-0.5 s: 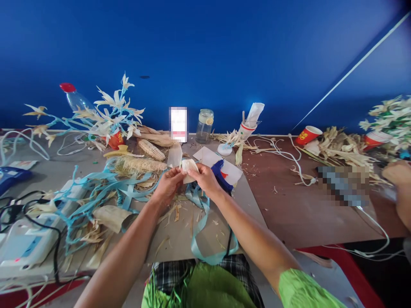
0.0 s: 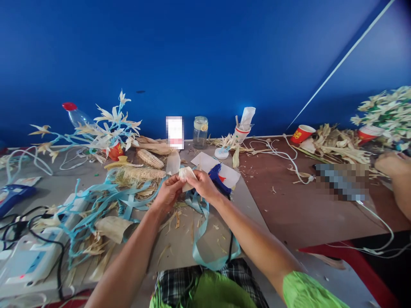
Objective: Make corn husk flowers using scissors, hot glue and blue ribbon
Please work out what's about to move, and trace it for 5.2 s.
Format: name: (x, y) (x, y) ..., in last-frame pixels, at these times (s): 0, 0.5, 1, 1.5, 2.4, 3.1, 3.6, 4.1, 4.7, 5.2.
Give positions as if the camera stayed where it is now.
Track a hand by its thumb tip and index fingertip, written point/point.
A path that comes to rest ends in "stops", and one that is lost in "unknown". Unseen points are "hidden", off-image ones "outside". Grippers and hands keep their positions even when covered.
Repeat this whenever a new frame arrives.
pale corn husk piece: (187, 176) (186, 177) (187, 177) (189, 183) (176, 172) (176, 173) (177, 174) (178, 174) (173, 171) (173, 171)
black-handled scissors: hidden hidden hidden hidden (195, 185) (195, 185) (197, 185) (195, 183) (193, 169) (195, 170)
long light blue ribbon: (202, 228) (202, 228) (202, 228) (202, 228) (202, 228) (202, 228) (202, 228) (202, 228) (204, 210) (202, 213)
left hand: (186, 180)/(185, 180) (185, 181)/(185, 180) (185, 181)/(185, 182) (182, 178)/(180, 180) (170, 171)/(166, 176) (170, 172)/(166, 178) (171, 172)/(167, 178) (171, 172)/(167, 178) (166, 171)/(162, 178) (166, 171)/(162, 177)
right hand: (186, 178)/(187, 182) (184, 179)/(185, 181) (185, 179)/(184, 180) (186, 182)/(188, 183) (205, 166)/(202, 167) (196, 181)/(199, 185) (203, 189)/(209, 192) (196, 189)/(197, 179) (199, 174)/(198, 171) (191, 181)/(190, 170)

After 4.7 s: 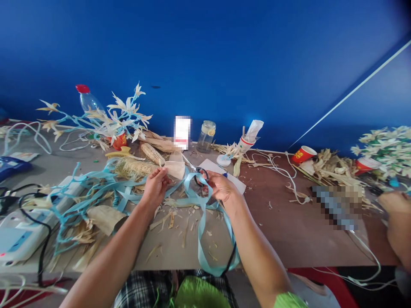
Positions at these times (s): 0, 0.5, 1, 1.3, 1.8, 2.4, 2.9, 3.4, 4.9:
pale corn husk piece: (175, 169) (176, 169) (174, 167) (172, 166) (173, 167) (172, 167) (172, 168) (166, 166) (171, 167)
black-handled scissors: (196, 171) (198, 172) (194, 182) (193, 185) (192, 189) (189, 191) (188, 191) (185, 193) (185, 192)
long light blue ribbon: (203, 214) (200, 217) (201, 218) (201, 219) (200, 226) stops
left hand: (169, 168)/(164, 174) (169, 168)/(164, 174) (168, 168)/(164, 171) (166, 166)/(162, 171) (166, 166)/(161, 173) (164, 166)/(158, 175) stops
right hand: (202, 176)/(201, 174) (193, 183)/(193, 171) (187, 186)/(186, 179) (186, 191)/(184, 185) (183, 196)/(182, 189) (182, 198)/(181, 194) (181, 198)/(180, 194) (178, 199)/(178, 193) (177, 197)/(176, 190)

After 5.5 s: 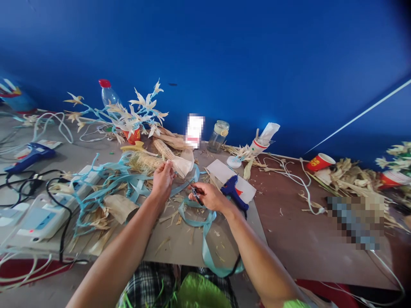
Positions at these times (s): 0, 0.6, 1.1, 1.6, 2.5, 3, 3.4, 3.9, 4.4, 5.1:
left hand: (171, 160)/(169, 170) (172, 160)/(168, 170) (173, 160)/(169, 170) (173, 160)/(168, 170) (173, 160)/(173, 167) (177, 163)/(174, 169) stops

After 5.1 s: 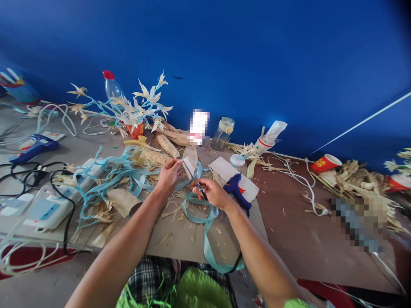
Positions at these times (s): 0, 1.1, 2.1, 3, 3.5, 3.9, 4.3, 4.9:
pale corn husk piece: (189, 167) (188, 167) (187, 168) (190, 170) (188, 169) (191, 173) (192, 174) (193, 175)
black-handled scissors: (196, 183) (198, 182) (205, 172) (209, 168) (211, 153) (204, 173) (201, 183) (195, 190)
right hand: (190, 191)/(192, 188) (198, 187)/(194, 190) (198, 187)/(194, 188) (197, 183)/(193, 185) (201, 179)/(203, 172) (203, 182)/(207, 169) (200, 187)/(202, 174) (199, 189)/(199, 181)

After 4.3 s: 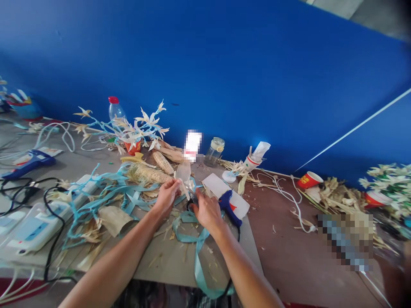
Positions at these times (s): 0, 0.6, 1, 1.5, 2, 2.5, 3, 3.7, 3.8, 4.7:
pale corn husk piece: (185, 191) (186, 192) (186, 192) (188, 191) (187, 190) (189, 189) (198, 188) (199, 192) stops
black-handled scissors: (192, 200) (186, 206) stops
left hand: (183, 180)/(179, 186) (184, 181)/(179, 188) (184, 181)/(180, 188) (185, 182)/(182, 189) (184, 181)/(181, 187) (187, 184)/(185, 191) (190, 186)/(192, 188) (195, 197)/(195, 197) (195, 198)/(195, 197) (195, 201)/(197, 198)
right hand: (193, 203)/(195, 190) (192, 205)/(192, 197) (191, 205)/(191, 199) (190, 206)/(188, 196) (191, 203)/(189, 201) (191, 193)/(189, 196) (204, 188)/(205, 193) (203, 193)/(205, 196) (204, 193)/(205, 196) (203, 192)/(205, 193)

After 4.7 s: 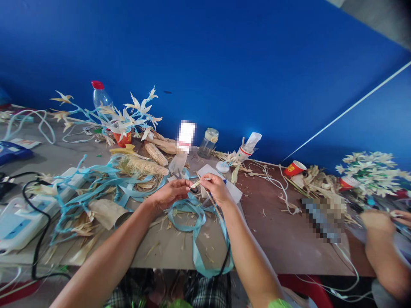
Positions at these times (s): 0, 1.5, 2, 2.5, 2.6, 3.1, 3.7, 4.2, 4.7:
pale corn husk piece: (195, 183) (194, 170) (191, 166) (190, 165) (188, 165) (186, 163) (191, 169) (190, 169) (187, 169)
black-handled scissors: (192, 190) (192, 190) (185, 189) (185, 186) (187, 186) (194, 177) (209, 171) (209, 179) (208, 181)
left hand: (192, 190)/(193, 187) (187, 178)/(186, 178) (183, 175)/(184, 175) (184, 175)/(184, 175) (183, 174)/(183, 175) (180, 173)/(181, 172) (183, 177)/(185, 176) (180, 176)/(183, 175) (173, 173)/(179, 172)
right hand: (199, 181)/(201, 182) (212, 170)/(209, 176) (185, 192)/(188, 183) (185, 191)/(187, 183) (187, 190)/(188, 182) (197, 180)/(195, 178) (210, 176)/(203, 170) (203, 182)/(201, 174) (204, 185)/(200, 178)

